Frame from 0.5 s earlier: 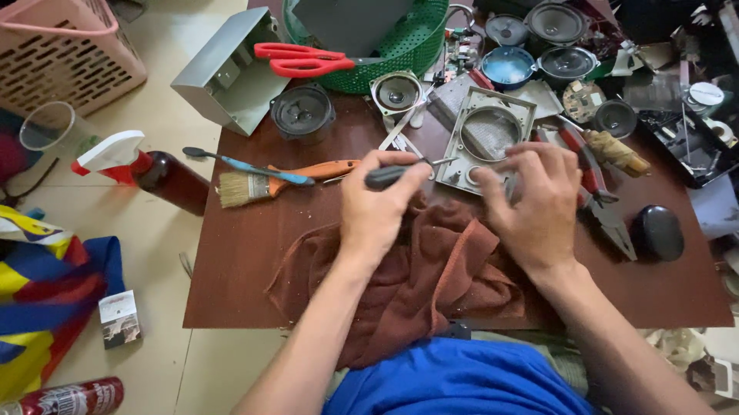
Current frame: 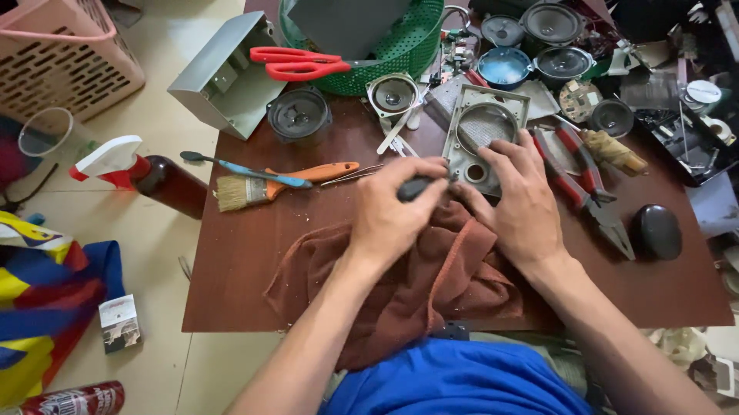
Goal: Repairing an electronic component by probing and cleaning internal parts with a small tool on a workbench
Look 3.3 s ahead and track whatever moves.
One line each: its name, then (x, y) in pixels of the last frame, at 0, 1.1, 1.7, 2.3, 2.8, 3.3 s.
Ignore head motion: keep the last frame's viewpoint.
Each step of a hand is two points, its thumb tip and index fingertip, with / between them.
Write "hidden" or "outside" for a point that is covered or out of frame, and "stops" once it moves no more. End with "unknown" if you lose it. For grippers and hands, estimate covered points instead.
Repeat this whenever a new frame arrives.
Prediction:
small black-handled screwdriver: (423, 184) (422, 178) (413, 172) (415, 172) (432, 181) (429, 184)
left hand: (445, 183)/(447, 172) (443, 170)/(440, 164) (438, 166)/(433, 158) (440, 166)/(435, 158) (452, 173)/(449, 167) (447, 175)/(444, 175)

